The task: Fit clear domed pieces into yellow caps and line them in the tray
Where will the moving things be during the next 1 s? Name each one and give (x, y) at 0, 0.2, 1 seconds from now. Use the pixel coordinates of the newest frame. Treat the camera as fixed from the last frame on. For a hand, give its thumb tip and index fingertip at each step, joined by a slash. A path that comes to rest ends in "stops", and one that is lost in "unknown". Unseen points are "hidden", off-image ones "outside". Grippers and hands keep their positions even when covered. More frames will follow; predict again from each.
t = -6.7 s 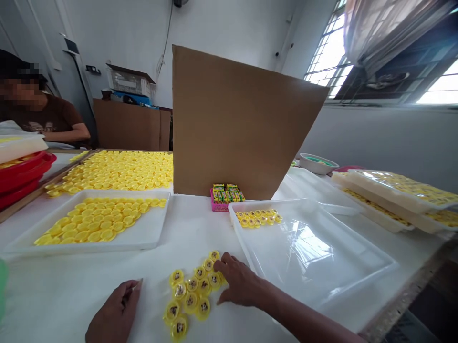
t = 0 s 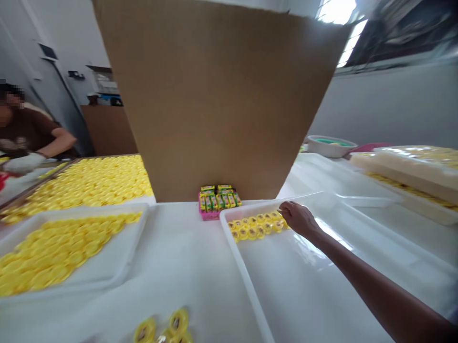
right hand: (280, 212)/(277, 212) (218, 295)/(204, 275) outside

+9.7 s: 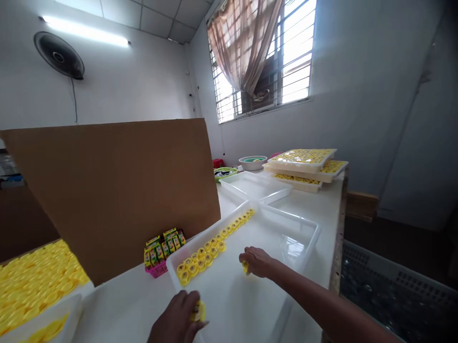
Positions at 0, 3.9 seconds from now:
small bunch of domed yellow caps: (245, 266) (211, 248)
right hand: (248, 272)/(242, 265) (208, 253)/(209, 257)

